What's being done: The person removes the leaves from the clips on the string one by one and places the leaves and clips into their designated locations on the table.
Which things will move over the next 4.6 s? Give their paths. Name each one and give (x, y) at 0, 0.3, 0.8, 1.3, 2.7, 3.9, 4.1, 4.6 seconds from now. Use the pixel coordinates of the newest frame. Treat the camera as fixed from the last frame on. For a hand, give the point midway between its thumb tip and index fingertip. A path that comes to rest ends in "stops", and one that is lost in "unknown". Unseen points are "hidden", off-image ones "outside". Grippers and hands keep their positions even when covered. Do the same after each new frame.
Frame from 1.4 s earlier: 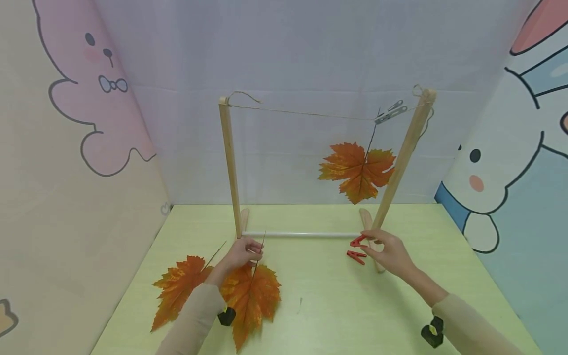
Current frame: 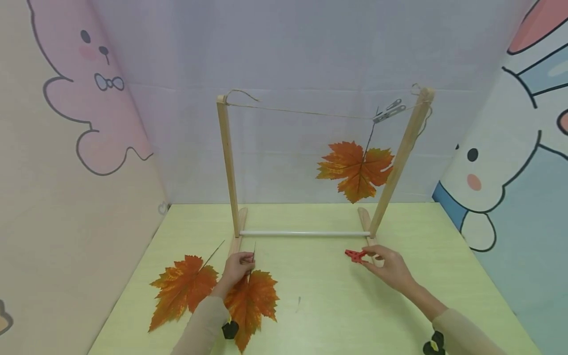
red clothespin: (359, 257) (360, 262) (360, 270) (358, 270) stops
left hand: (253, 260) (253, 261) (253, 258) (253, 259) (250, 257) (272, 214) (276, 205) (286, 179)
right hand: (361, 258) (362, 263) (363, 271) (361, 272) (360, 273) (367, 248) (366, 244) (366, 227)

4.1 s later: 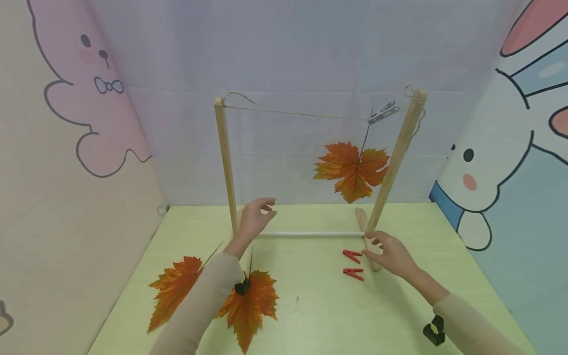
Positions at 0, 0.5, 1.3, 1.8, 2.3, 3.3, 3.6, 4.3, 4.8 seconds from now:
orange maple leaf: (354, 171) (354, 171) (354, 171) (354, 171) (354, 171) (359, 176) (367, 183) (359, 186) (357, 185)
left hand: (274, 205) (284, 180) (320, 159) (334, 152) (349, 146) (367, 139) (371, 140) (366, 144) (366, 144)
right hand: (363, 243) (362, 227) (369, 192) (379, 164) (381, 150) (387, 131) (394, 125) (396, 105) (391, 108)

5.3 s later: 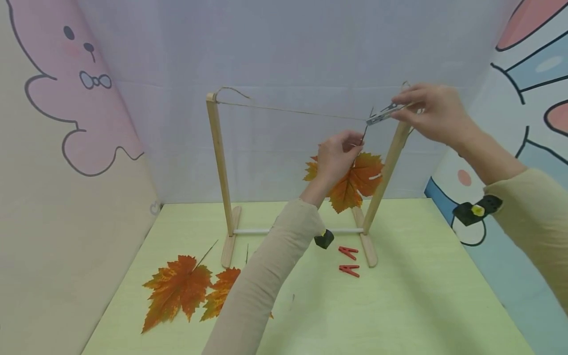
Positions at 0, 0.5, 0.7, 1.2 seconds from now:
orange maple leaf: (351, 179) (351, 182) (347, 185) (338, 190)
left hand: (362, 143) (362, 148) (358, 151) (348, 156)
right hand: (391, 108) (395, 108) (398, 102) (398, 99)

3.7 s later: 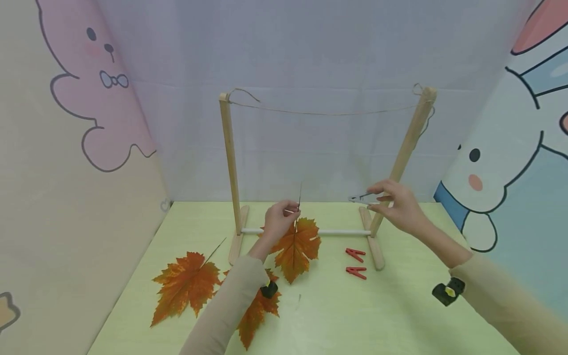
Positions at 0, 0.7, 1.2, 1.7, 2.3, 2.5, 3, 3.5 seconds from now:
orange maple leaf: (296, 247) (293, 265) (297, 271) (299, 274) (294, 277) stops
gray clothespin: (364, 199) (359, 230) (359, 246) (359, 254) (362, 262) (361, 265) (361, 271) (362, 276)
left hand: (299, 210) (291, 228) (288, 235) (280, 241) (273, 250) (273, 252) stops
right hand: (367, 201) (363, 231) (363, 246) (363, 254) (364, 264) (364, 267) (365, 271) (364, 277)

